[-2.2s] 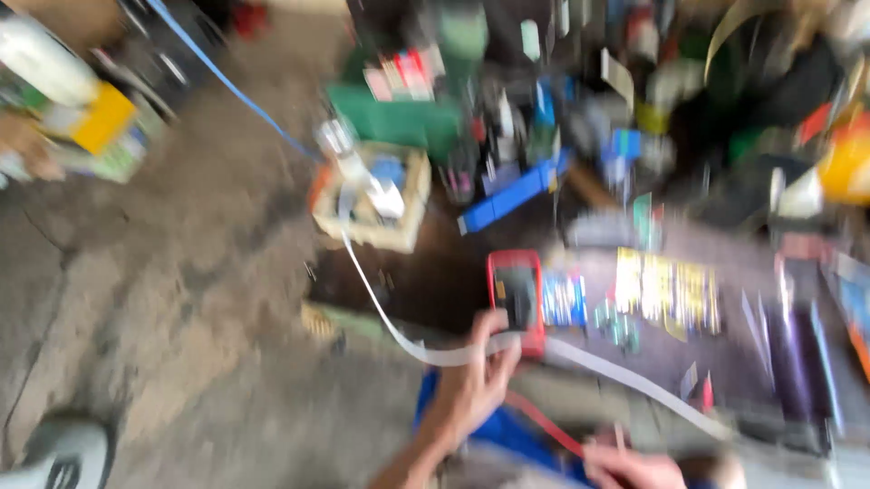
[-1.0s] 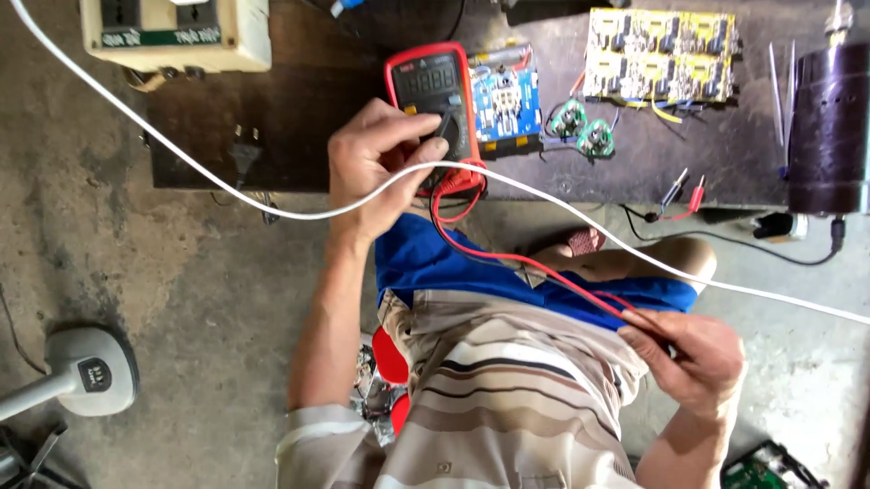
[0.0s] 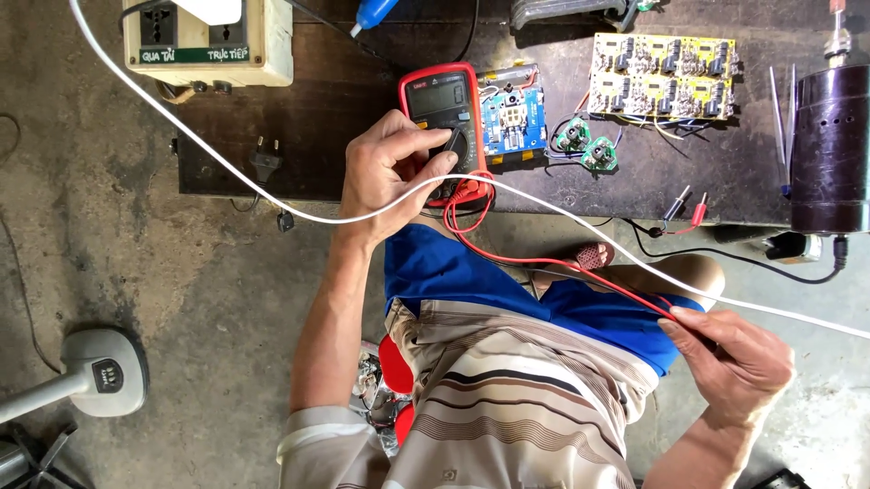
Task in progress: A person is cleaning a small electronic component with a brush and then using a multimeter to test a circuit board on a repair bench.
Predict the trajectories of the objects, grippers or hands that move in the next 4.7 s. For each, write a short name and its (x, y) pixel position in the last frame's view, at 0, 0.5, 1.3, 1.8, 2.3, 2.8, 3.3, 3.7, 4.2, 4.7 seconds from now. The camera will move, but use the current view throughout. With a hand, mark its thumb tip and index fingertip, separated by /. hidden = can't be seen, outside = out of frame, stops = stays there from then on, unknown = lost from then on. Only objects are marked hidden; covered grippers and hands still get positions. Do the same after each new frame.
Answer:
battery pack with blue circuit board: (513, 117) (513, 117) (513, 117) (513, 117) (513, 117) (531, 115) (584, 145) stops
test probe with red lead: (696, 330) (699, 331) (694, 321) (605, 320) (602, 290) (637, 220) (653, 275) (683, 303) (829, 292) (720, 304)
test probe with black lead: (704, 340) (709, 341) (704, 328) (617, 324) (608, 297) hidden hidden hidden (809, 298) (726, 315)
left hand: (453, 155)/(451, 136) (450, 148)/(451, 140) (453, 153)/(448, 134) (506, 299)/(514, 292) (551, 190)/(571, 139) (513, 168)/(525, 89) (586, 228)/(603, 183) (535, 319)/(536, 317) outside/(844, 282) (693, 335)/(652, 318)
right hand: (659, 321)/(682, 310) (661, 319)/(685, 309) (657, 309)/(679, 299) (573, 323)/(573, 300) (568, 290)/(586, 255) (597, 166)/(610, 140) (628, 250)/(657, 218) (639, 286)/(658, 248) (775, 271)/(817, 288) (651, 307)/(675, 261)

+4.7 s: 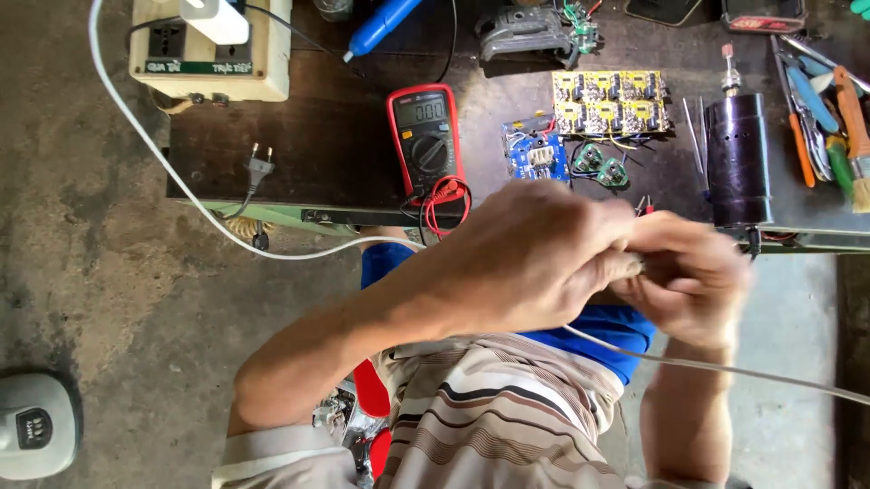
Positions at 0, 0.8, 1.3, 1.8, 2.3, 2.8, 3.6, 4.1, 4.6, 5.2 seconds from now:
test probe with red lead: (655, 265) (693, 210) (611, 117) (572, 178) (476, 204) (474, 195) (511, 169) (544, 169) stops
test probe with black lead: (661, 273) (745, 231) (622, 124) (642, 191) (651, 210) (620, 220) (584, 238) (572, 251) (574, 247) (581, 248)
left hand: (632, 263)/(600, 257) (471, 301)/(482, 286) (588, 167)/(592, 154) (567, 180)/(588, 136) (515, 183)/(524, 165) (511, 183)/(518, 160) (545, 167)/(553, 149) (573, 166)/(581, 158) (569, 169)/(576, 162) (565, 166)/(572, 161)
right hand: (603, 274)/(618, 234) (837, 206)/(785, 226) (664, 89)/outside (625, 183)/(613, 164) (622, 192)/(624, 191) (594, 213)/(599, 209) (542, 211)/(559, 212) (545, 224)/(553, 222) (542, 219)/(553, 219) (546, 220)/(555, 226)

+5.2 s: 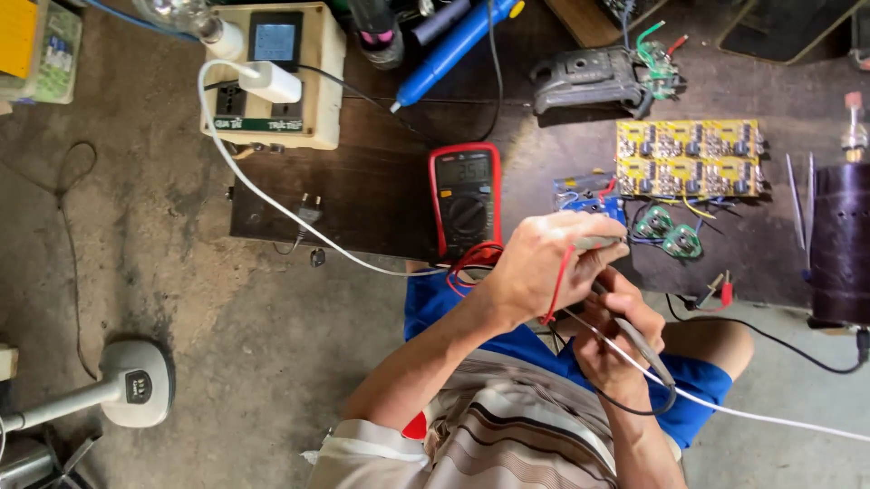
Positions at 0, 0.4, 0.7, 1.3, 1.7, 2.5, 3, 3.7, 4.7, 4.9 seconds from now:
test probe with red lead: (595, 243) (597, 243) (598, 242) (591, 240) (595, 228) (595, 235) (581, 250) (519, 269) stops
test probe with black lead: (632, 333) (637, 331) (641, 330) (641, 330) (639, 325) (639, 322) (662, 340) (702, 311) (689, 302) (690, 303)
left hand: (620, 242)/(629, 238) (620, 249)/(619, 238) (617, 246)/(615, 241) (623, 245)/(635, 233) (625, 235)/(640, 229) (628, 242)/(640, 234) (617, 246)/(632, 235) (545, 258)/(548, 233) (555, 254)/(554, 233) (555, 251)/(554, 232)
right hand: (594, 294)/(604, 301) (599, 304)/(620, 298) (598, 303)/(621, 299) (583, 272)/(606, 287) (583, 274)/(597, 282) (582, 269)/(601, 282) (605, 285)/(621, 299) (659, 274)/(683, 281) (655, 267)/(673, 279) (653, 266)/(672, 278)

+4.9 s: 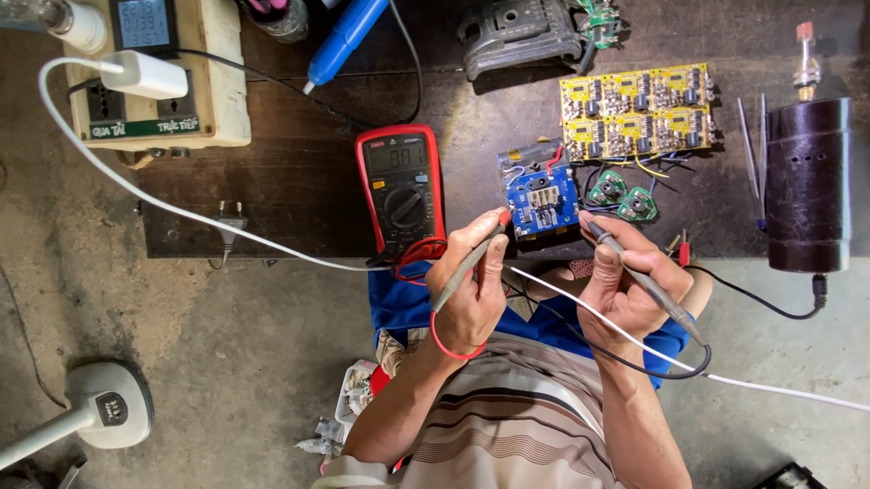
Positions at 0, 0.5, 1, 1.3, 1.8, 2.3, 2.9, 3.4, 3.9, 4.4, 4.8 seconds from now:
test probe with red lead: (472, 258) (470, 256) (470, 259) (463, 262) (462, 257) (493, 211) (554, 167) (559, 166) (565, 163) (458, 201) (473, 241)
test probe with black lead: (643, 278) (641, 280) (632, 289) (569, 298) (572, 286) (569, 293) (574, 299) (578, 296) (581, 296) (636, 287) (637, 245)
left hand: (501, 237)/(498, 216) (499, 242)/(494, 214) (499, 238)/(497, 214) (490, 239)/(491, 211) (491, 234)/(492, 206) (539, 203)/(544, 175) (571, 176)/(573, 166) (572, 178)/(573, 169) (569, 176)/(568, 176) (503, 185)/(516, 160) (495, 218)/(494, 189)
right hand: (603, 243)/(624, 253) (599, 241)/(606, 265) (593, 256)/(609, 269) (529, 267)/(545, 271) (524, 246)/(543, 254) (524, 244)/(538, 256) (533, 245)/(543, 262) (533, 248)/(543, 262) (535, 248)/(550, 261) (591, 241)/(611, 252) (598, 208)/(614, 218)

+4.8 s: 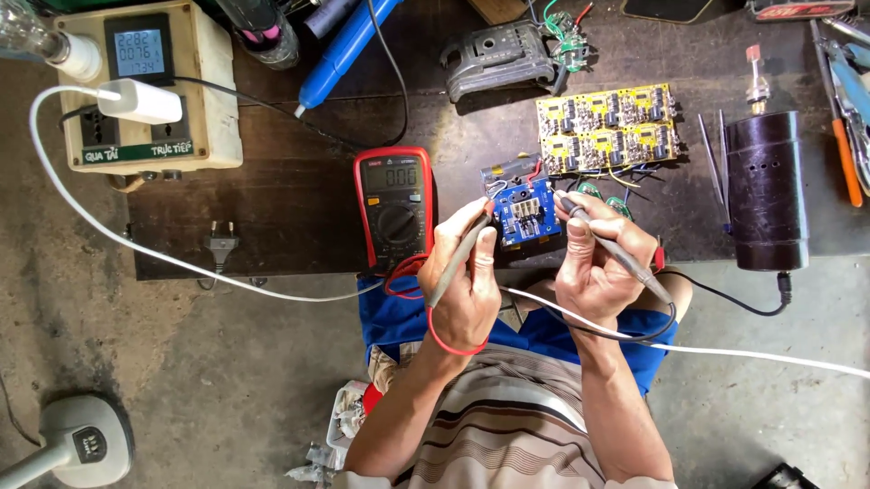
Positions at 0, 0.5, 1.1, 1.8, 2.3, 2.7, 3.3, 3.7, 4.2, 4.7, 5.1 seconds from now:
test probe with red lead: (462, 251) (463, 241) (467, 236) (467, 237) (460, 246) (463, 168) (478, 153) (487, 155) (508, 162) stops
test probe with black lead: (616, 250) (610, 246) (609, 248) (608, 246) (614, 260) (534, 284) (532, 278) (531, 277) (536, 285) stops
left hand: (482, 228)/(480, 201) (480, 220)/(476, 193) (483, 215)/(479, 191) (484, 213)/(480, 189) (478, 219)/(475, 191) (493, 160)/(501, 144) (511, 153)/(520, 144) (526, 156)/(532, 147) (535, 162)/(540, 153) (536, 162)/(539, 154) (528, 162)/(535, 155)
right hand: (578, 217)/(593, 226) (573, 213)/(587, 221) (574, 213)/(588, 222) (571, 212)/(587, 223) (573, 227)/(590, 232) (500, 238)/(508, 238) (503, 230)/(505, 233) stops

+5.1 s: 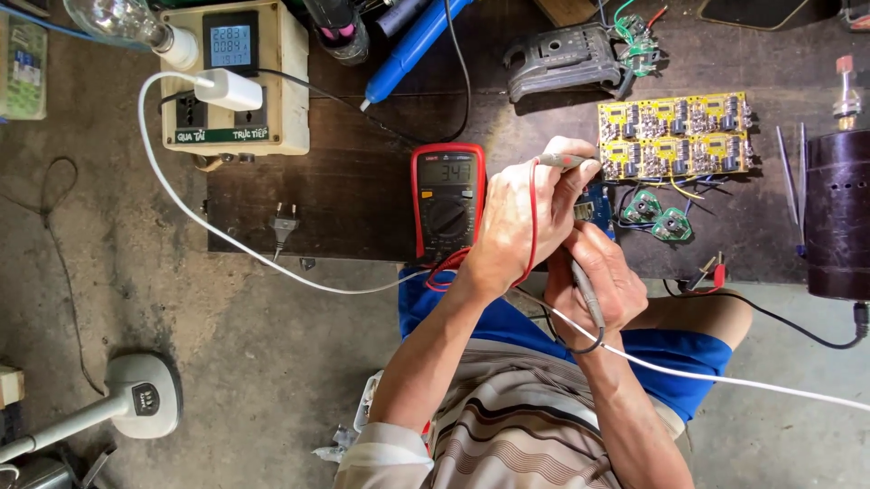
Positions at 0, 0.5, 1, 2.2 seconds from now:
test probe with red lead: (564, 160) (556, 211) (496, 330) (485, 253)
test probe with black lead: (585, 289) (589, 320) (559, 324) (527, 256)
left hand: (585, 165)/(592, 158) (591, 194)/(602, 167) (521, 321)/(528, 298) (499, 213)/(444, 132)
right hand: (558, 232)/(558, 237) (563, 247)/(560, 256) (544, 318)/(534, 295) (489, 282)/(537, 237)

